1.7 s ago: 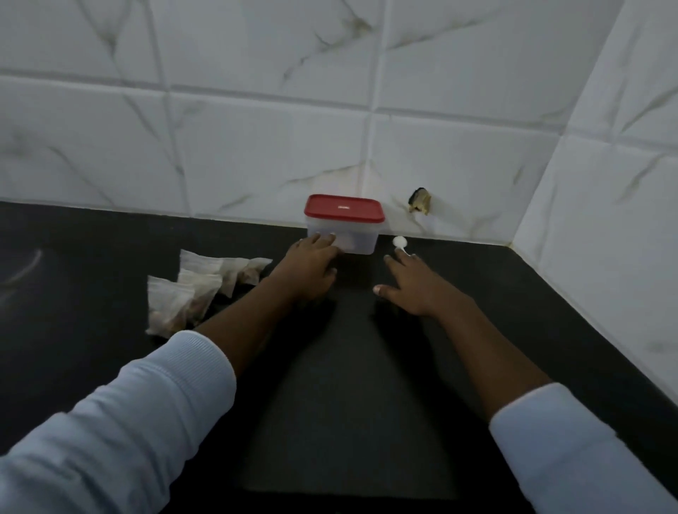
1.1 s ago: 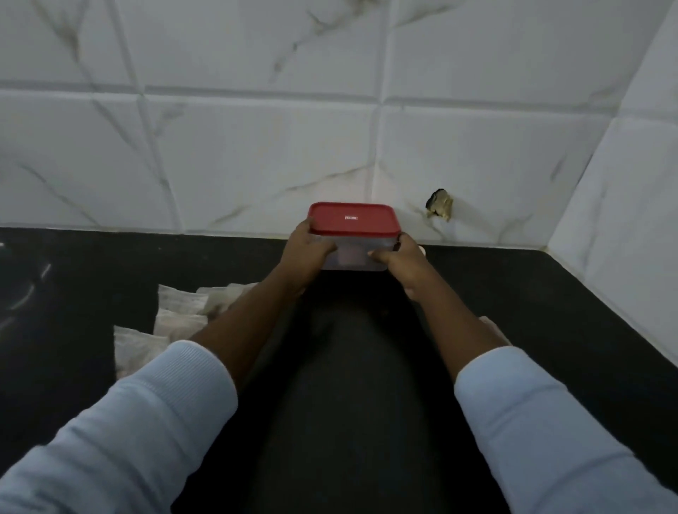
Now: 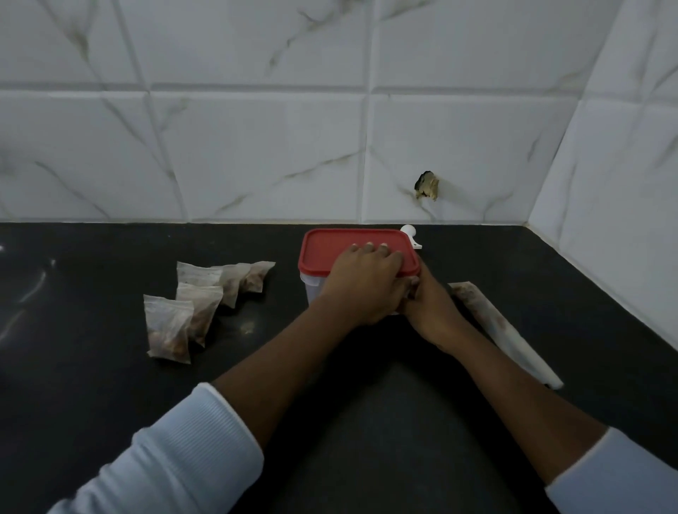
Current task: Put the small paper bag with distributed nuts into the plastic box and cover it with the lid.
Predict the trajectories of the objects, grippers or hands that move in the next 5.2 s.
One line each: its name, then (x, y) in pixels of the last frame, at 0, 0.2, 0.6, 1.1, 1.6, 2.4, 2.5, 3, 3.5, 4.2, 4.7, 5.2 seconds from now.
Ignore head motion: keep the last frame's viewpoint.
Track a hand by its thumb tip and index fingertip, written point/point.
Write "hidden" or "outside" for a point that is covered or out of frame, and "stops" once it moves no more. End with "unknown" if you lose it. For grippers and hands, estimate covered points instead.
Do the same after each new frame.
red plastic lid: (357, 250) (353, 250) (358, 251) (341, 154) (352, 363) (365, 381) stops
long folded paper bag of nuts: (506, 335) (506, 335) (506, 335) (506, 335) (501, 335) (477, 285) (442, 260) (358, 227) (368, 225) (360, 247) (360, 256) (353, 259)
left hand: (409, 276)/(392, 263) (404, 241)/(390, 262) (327, 288)/(333, 255) (285, 158)/(292, 150) (316, 300)/(315, 320) (360, 249)/(346, 217) (374, 223)/(351, 188) (328, 235)/(328, 226) (333, 238)/(339, 230) (329, 257)/(331, 251) (326, 264)/(328, 260) (332, 265)/(325, 258)
right hand: (384, 297)/(394, 250) (375, 294)/(392, 251) (377, 299)/(391, 258) (374, 299)/(391, 252) (464, 278)/(473, 282) (427, 261)/(432, 248) (391, 251)/(388, 233) (396, 239)/(391, 235) (393, 238)/(394, 229) (381, 236)/(377, 233) (380, 239)/(372, 237) (371, 261)/(364, 263)

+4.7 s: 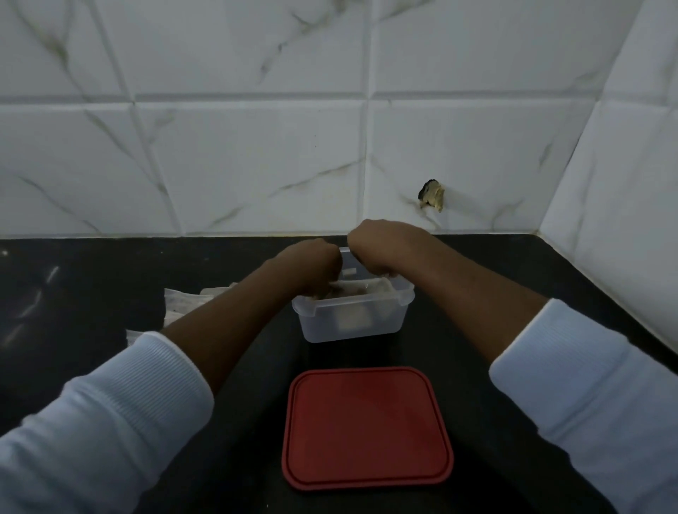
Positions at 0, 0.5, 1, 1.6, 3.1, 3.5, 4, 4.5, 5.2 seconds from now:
long folded paper bag of nuts: (358, 289) (351, 294) (334, 302) (278, 349) stops
small paper bag of nuts: (133, 337) (133, 337) (133, 337) (75, 446) (170, 309) (294, 269) (315, 319) hidden hidden
small paper bag of nuts: (183, 349) (183, 349) (183, 349) (183, 349) (183, 349) (183, 349) (184, 345) (212, 295) (342, 298)
left hand: (324, 285)/(327, 280) (330, 287)/(323, 279) (279, 260)/(274, 250) (135, 369)/(160, 358) (212, 272)/(226, 269) (203, 296)/(201, 280) (184, 354)/(164, 332) (225, 314)/(218, 294) (179, 304)/(156, 292)
right hand: (381, 260)/(373, 257) (372, 283)/(364, 285) (343, 282)/(351, 290) (320, 316)/(328, 326) (253, 290)/(251, 277) (320, 257)/(323, 249) (323, 295)/(325, 301) (258, 278)/(265, 271) (362, 296)/(348, 279)

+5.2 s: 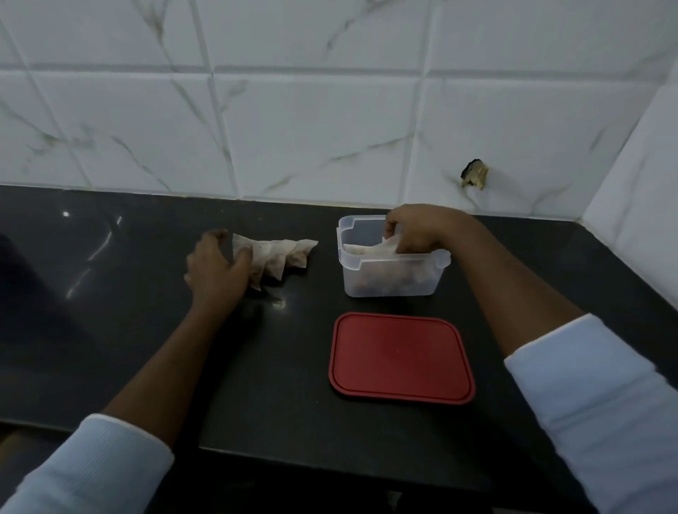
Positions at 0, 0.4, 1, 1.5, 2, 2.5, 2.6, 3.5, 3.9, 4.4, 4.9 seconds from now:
small paper bag of nuts: (386, 252) (393, 264) hidden hidden hidden hidden hidden hidden hidden hidden hidden
small paper bag of nuts: (250, 258) (253, 257) (332, 192) (360, 237) (355, 246) hidden hidden hidden hidden hidden hidden
small paper bag of nuts: (278, 258) (278, 258) (274, 257) (272, 256) (276, 229) (309, 222) (323, 218) (384, 240) hidden hidden hidden
small paper bag of nuts: (301, 252) (301, 252) (301, 252) (301, 252) (301, 252) (300, 251) (300, 250) (297, 247) (314, 209) (379, 226) (372, 247)
left hand: (247, 246)/(227, 235) (251, 262)/(229, 237) (330, 202)/(313, 189) (277, 242)/(258, 238) (287, 239)/(260, 216) (318, 235)/(288, 202) (304, 220)/(290, 200) (304, 258)/(292, 237) (317, 236)/(301, 208) (304, 232)/(304, 223) (302, 236)/(309, 230)
right hand: (403, 254)/(391, 238) (377, 252)/(390, 261) (336, 225)/(335, 201) (362, 258)/(365, 242) (360, 240)/(371, 250) (314, 232)/(326, 233) (332, 220)/(338, 221) (377, 237)/(386, 236) (321, 223)/(328, 222) (394, 246)/(395, 232) (394, 244)/(373, 250)

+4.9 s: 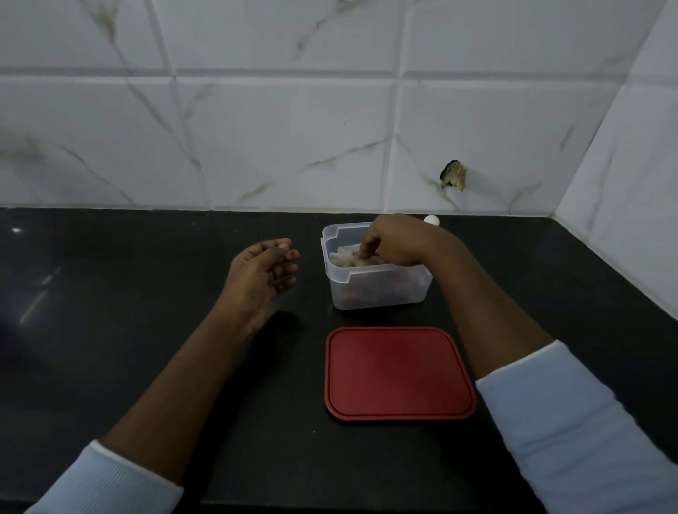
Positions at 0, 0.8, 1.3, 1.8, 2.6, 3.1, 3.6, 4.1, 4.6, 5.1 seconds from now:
red plastic lid: (398, 373) (398, 373) (390, 373) (392, 182) (382, 238) stops
left hand: (285, 250)/(291, 243) (322, 272)/(321, 297) (346, 331)/(343, 326) (339, 174)/(338, 168) (340, 264)/(343, 253) (335, 268)/(335, 264) (339, 266)/(336, 263) (341, 267)/(339, 263) (353, 237)/(351, 220) (341, 238)/(333, 216)
right hand: (382, 253)/(360, 260) (413, 263)/(416, 277) (425, 339)/(418, 321) (449, 179)/(435, 167) (445, 249)/(432, 252) (441, 253)/(428, 254) (446, 249)/(433, 251) (446, 250)/(434, 252) (406, 224)/(408, 203) (422, 237)/(419, 215)

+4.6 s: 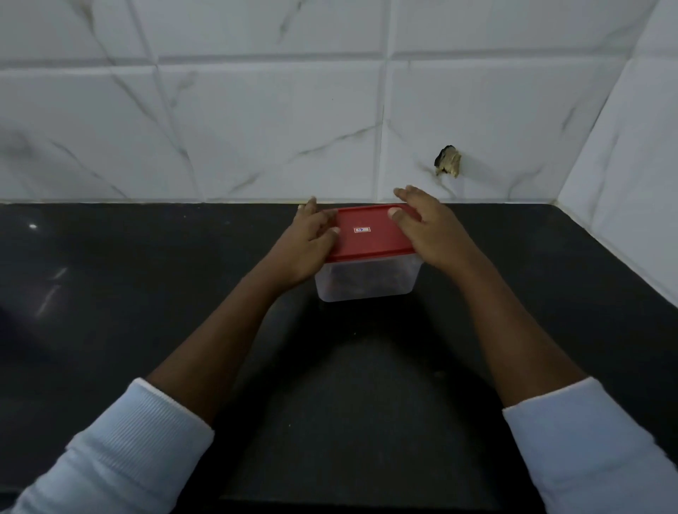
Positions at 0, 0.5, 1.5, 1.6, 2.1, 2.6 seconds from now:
clear plastic box: (367, 270) (365, 266) (366, 270) (366, 270) (369, 230) (370, 208)
red plastic lid: (364, 231) (365, 229) (365, 216) (365, 213) (368, 182) (370, 168)
left hand: (336, 227)/(336, 209) (326, 228)/(319, 206) (353, 228)/(336, 200) (346, 223)/(310, 203) (348, 194)/(338, 215) (354, 175)/(343, 197)
right hand: (390, 212)/(394, 190) (409, 226)/(407, 203) (379, 226)/(390, 198) (393, 223)/(414, 201) (405, 191)/(402, 189) (399, 176)/(396, 178)

